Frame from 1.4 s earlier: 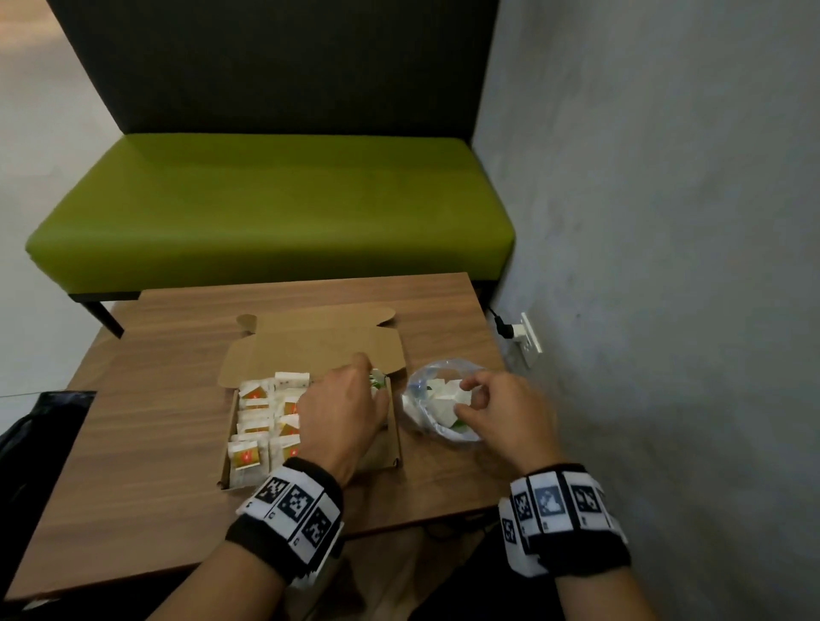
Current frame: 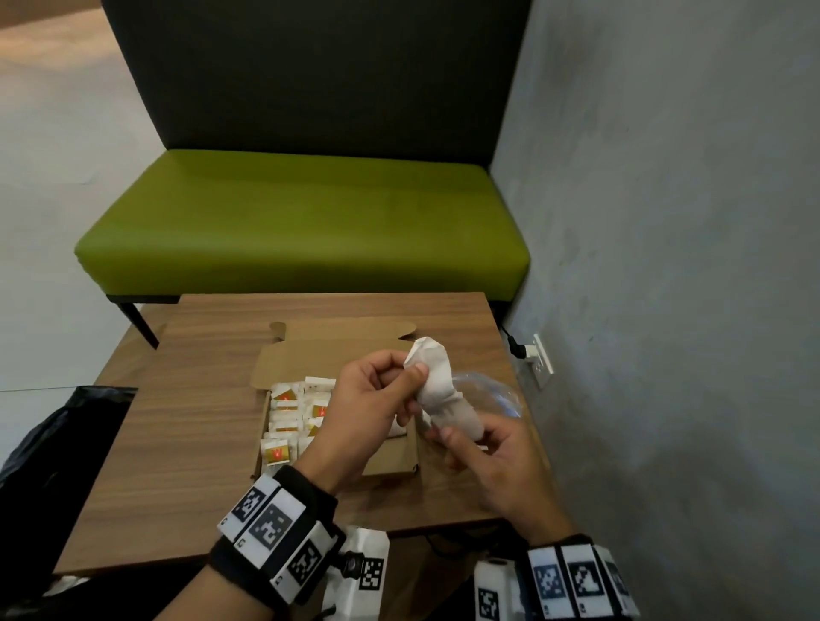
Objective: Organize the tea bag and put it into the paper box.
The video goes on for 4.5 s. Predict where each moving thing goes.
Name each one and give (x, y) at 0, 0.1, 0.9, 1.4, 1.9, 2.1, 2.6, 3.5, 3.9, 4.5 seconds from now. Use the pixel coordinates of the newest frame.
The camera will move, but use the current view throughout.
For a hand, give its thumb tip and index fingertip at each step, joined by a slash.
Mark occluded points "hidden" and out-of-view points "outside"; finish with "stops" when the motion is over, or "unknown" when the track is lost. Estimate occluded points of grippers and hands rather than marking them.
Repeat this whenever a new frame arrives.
white tea bag with green tag: (439, 389) (431, 390) (400, 421) (410, 411) (403, 418) (400, 425) (387, 430) (393, 418) (386, 404) (386, 404)
left hand: (420, 367)/(428, 371) (406, 364)/(415, 369) (402, 392)/(414, 405) (402, 381)/(413, 394) (382, 387)/(394, 392) (404, 411)/(401, 392) (383, 407)/(384, 409) (392, 411)/(379, 384) (461, 428)/(471, 403) (467, 425)/(466, 414)
right hand: (444, 430)/(437, 436) (456, 428)/(441, 437) (417, 400)/(409, 393) (419, 399)/(447, 388) (402, 423)/(402, 447) (398, 430)/(403, 452) (411, 432)/(411, 458) (494, 406)/(497, 404) (474, 428)/(477, 407) (476, 413)/(484, 416)

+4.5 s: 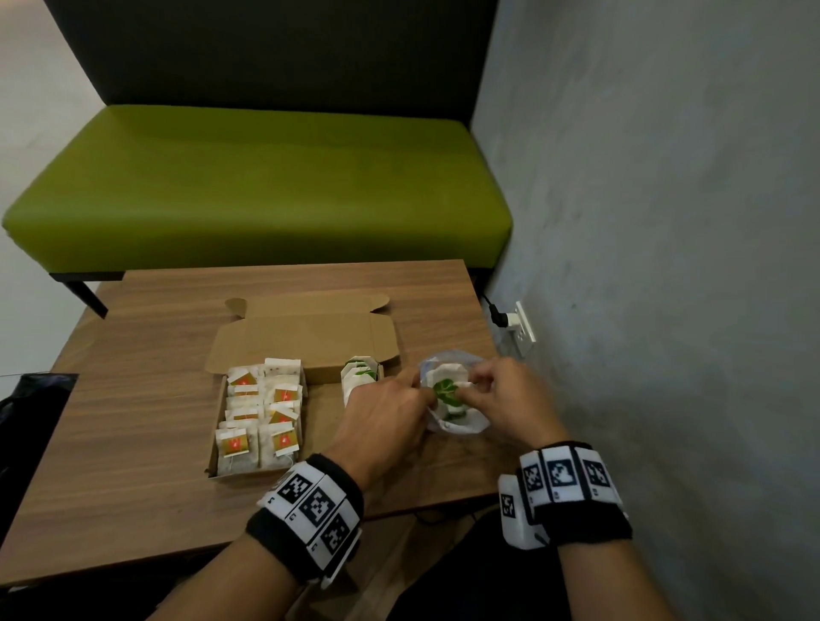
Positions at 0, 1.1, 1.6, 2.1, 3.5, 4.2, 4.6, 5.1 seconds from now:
white tea bag with green tag: (448, 391) (444, 390) (394, 388) (354, 438) hidden hidden hidden hidden
white tea bag with green tag: hidden (385, 372) (350, 384) (260, 353) (358, 418) (362, 413) (365, 410) hidden
left hand: (441, 405)/(441, 393) (385, 377)/(391, 374) (365, 404)/(368, 378) (273, 365)/(280, 349) (361, 427)/(347, 433) (354, 405)/(342, 392) (367, 413)/(364, 411) (448, 378)/(444, 368)
right hand: (453, 390)/(461, 393) (454, 382)/(451, 373) (397, 379)/(392, 370) (354, 426)/(346, 422) (365, 390)/(359, 398) (368, 415)/(372, 403) (386, 396)/(385, 401) (465, 395)/(467, 372)

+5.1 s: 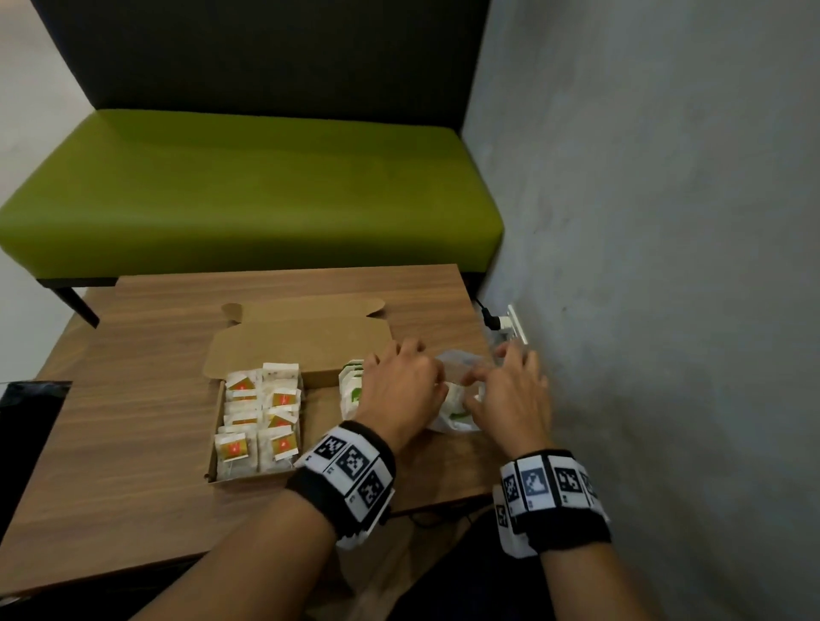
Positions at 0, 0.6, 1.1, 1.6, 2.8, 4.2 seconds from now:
white tea bag with green tag: hidden (436, 404) (442, 397) (428, 387) (366, 433) (366, 433)
left hand: (444, 380)/(440, 370) (431, 406)/(436, 372) (432, 399)/(430, 366) (420, 384)/(424, 371) (352, 422)/(343, 386) (432, 391)/(428, 362)
right hand: (461, 397)/(462, 375) (429, 414)/(434, 389) (452, 405)/(460, 406) (435, 393)/(439, 385) (478, 385)/(481, 385) (467, 380)/(469, 380)

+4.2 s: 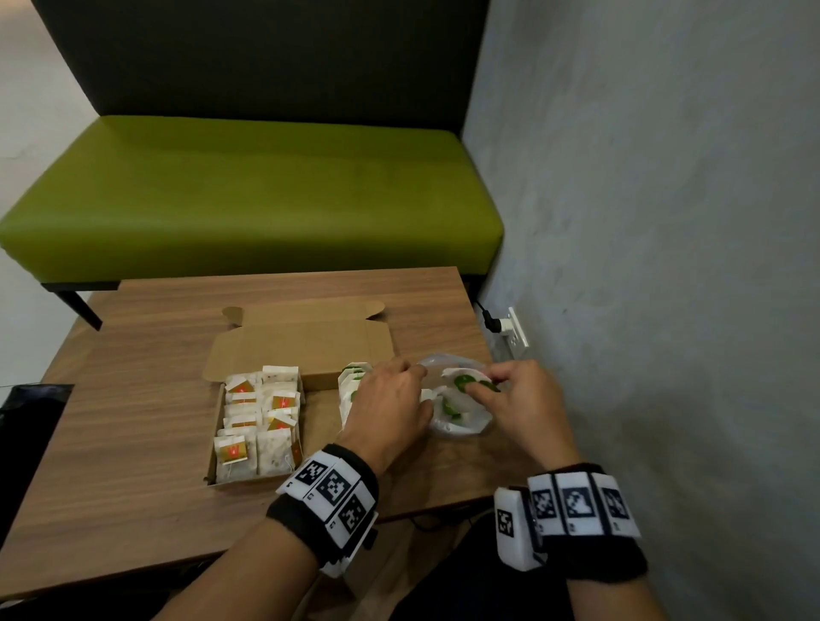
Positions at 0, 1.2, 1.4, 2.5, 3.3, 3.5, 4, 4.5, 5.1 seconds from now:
white tea bag with green tag: (464, 380) (417, 334) (401, 307) (357, 443) stops
white tea bag with green tag: hidden (431, 402) (429, 404) (428, 373) (410, 431) (342, 428) (296, 501) outside (310, 616)
left hand: (431, 394)/(427, 365) (401, 331)/(410, 334) (383, 308)/(391, 308) (425, 370)/(422, 370) (418, 404)/(412, 431) (362, 390)/(348, 433) (302, 466)/(305, 516) (340, 570)/(347, 616) (324, 571)/(347, 558)
right hand: (466, 382)/(468, 383) (482, 343)/(482, 337) (502, 331)/(504, 333) (534, 246)/(538, 241) (488, 271)/(491, 254) (372, 442)/(385, 404) (362, 558)/(349, 559) (359, 529)/(356, 483) (366, 553)/(352, 510)

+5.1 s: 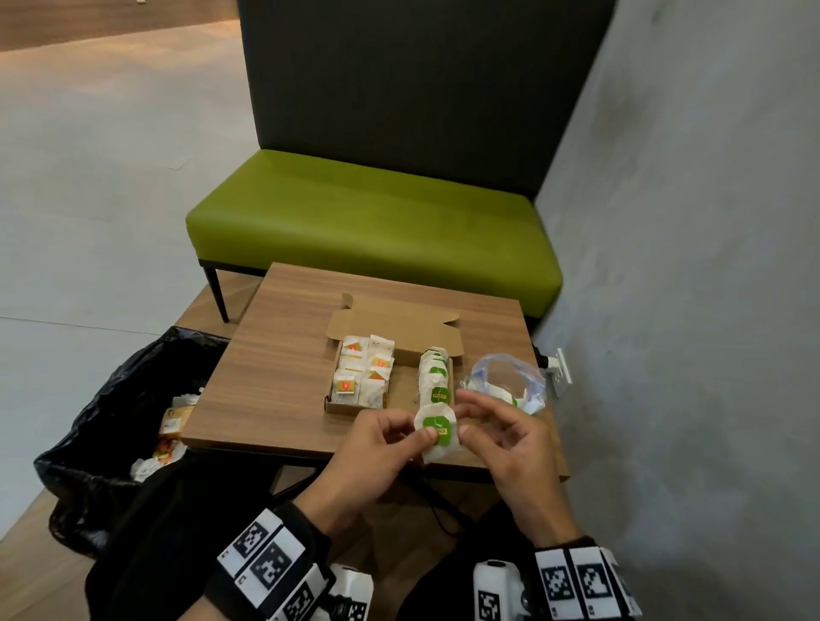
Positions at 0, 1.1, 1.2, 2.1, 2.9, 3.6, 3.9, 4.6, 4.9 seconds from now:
white tea bag with green tag: (437, 431) (437, 402) stops
white tea bag with green tag: hidden hidden hidden hidden (527, 375) (473, 367) (426, 375) (400, 386) (409, 394)
left hand: (435, 429)/(446, 430) (432, 402)/(426, 399) (433, 403)/(426, 399) (484, 407)/(480, 410) (535, 375)/(535, 336) (463, 366)/(473, 378) (432, 362)/(437, 373) (402, 377)/(410, 375) (407, 381)/(417, 384)
right hand: (458, 431)/(456, 400) (524, 389)/(522, 383) (524, 388)/(524, 382) (483, 391)/(494, 393) (557, 347)/(550, 344) (498, 384)/(502, 353) (422, 448)/(419, 446) (397, 479)/(391, 480) (413, 455)/(393, 474)

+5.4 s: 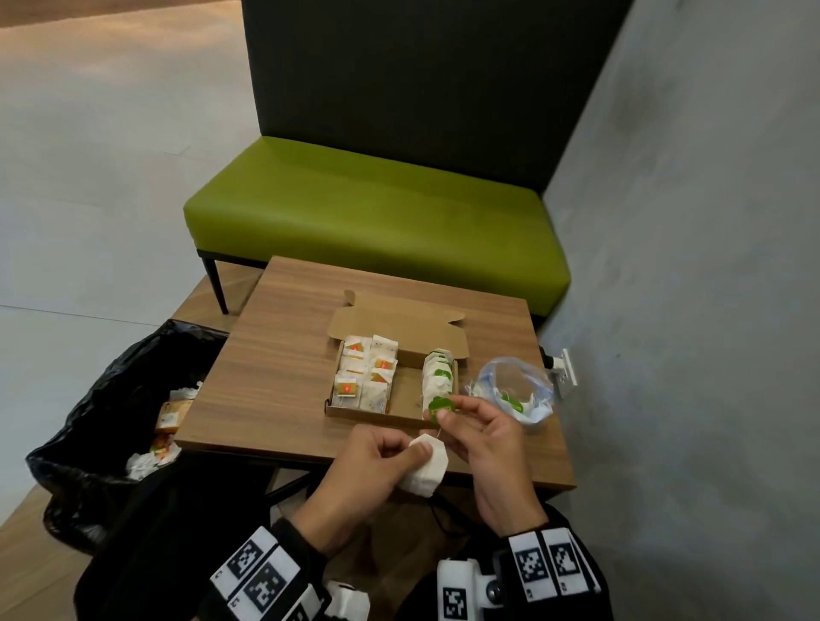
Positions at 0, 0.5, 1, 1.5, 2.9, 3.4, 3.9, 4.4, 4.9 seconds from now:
white tea bag with green tag: (425, 465) (418, 452) (423, 436) (410, 341) (415, 353) stops
white tea bag with green tag: (512, 405) (512, 405) (512, 405) (512, 405) (512, 405) (512, 405) (509, 395) (519, 378) (527, 360)
left hand: (429, 441)/(434, 461) (419, 433)/(433, 445) (420, 432)/(428, 416) (410, 338)/(411, 334) (493, 375)/(515, 354) (489, 401)/(498, 397) (490, 403)/(500, 397) (494, 392)/(509, 388) (518, 376)/(517, 349)
right hand: (440, 415)/(441, 401) (431, 450)/(419, 451) (428, 439)/(425, 433) (458, 415)/(454, 412) (525, 383)/(522, 376) (519, 393)/(519, 398) (520, 382)/(521, 389) (547, 343)/(549, 339) (575, 312)/(579, 297)

